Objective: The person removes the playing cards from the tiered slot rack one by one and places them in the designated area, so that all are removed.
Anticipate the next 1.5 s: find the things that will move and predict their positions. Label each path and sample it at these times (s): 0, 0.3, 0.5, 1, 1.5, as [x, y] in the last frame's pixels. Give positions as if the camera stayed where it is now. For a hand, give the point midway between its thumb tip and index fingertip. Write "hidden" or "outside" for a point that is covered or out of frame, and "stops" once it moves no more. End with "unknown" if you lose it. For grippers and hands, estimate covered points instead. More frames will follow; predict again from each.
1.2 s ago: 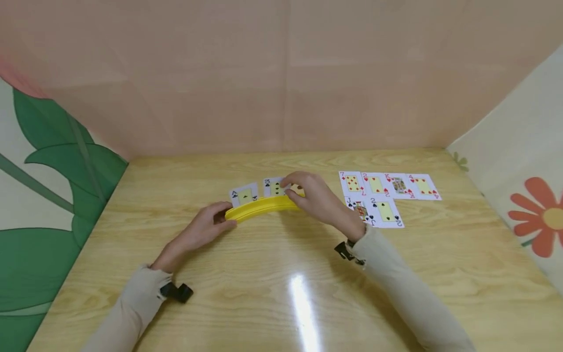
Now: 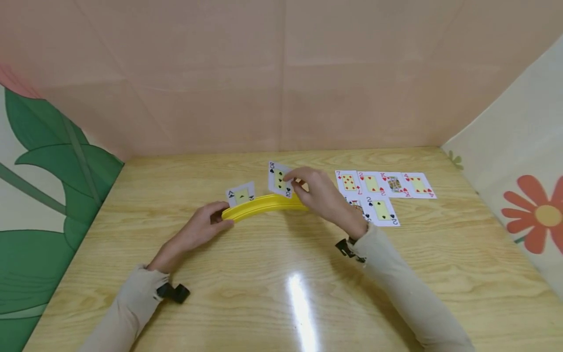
spades number playing card: [281, 180] [283, 176] [290, 171] [306, 174] [331, 182]
right hand: [298, 184] [297, 179] [303, 173] [324, 174] [349, 181]

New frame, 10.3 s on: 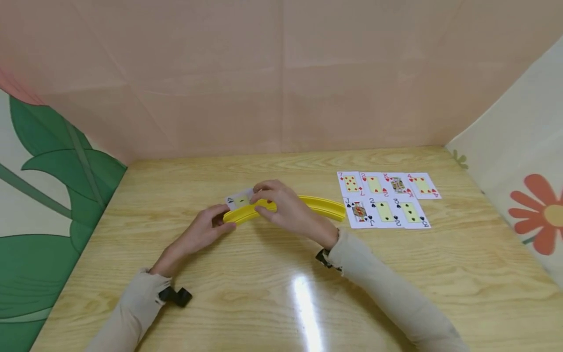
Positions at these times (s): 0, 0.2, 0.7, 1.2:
ace of clubs playing card: [242, 200] [240, 204] [253, 199] [261, 181]
right hand: [263, 207] [261, 210] [266, 199] [278, 181]

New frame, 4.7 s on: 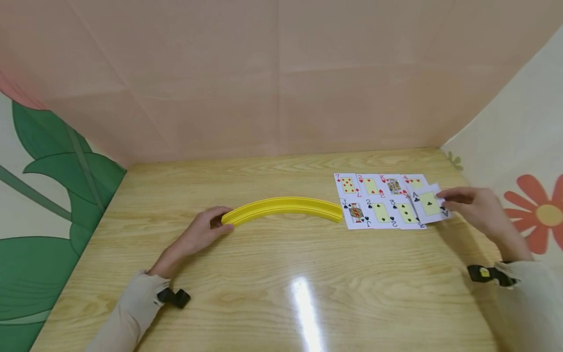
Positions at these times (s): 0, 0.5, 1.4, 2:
right hand: [451, 198] [451, 208] stops

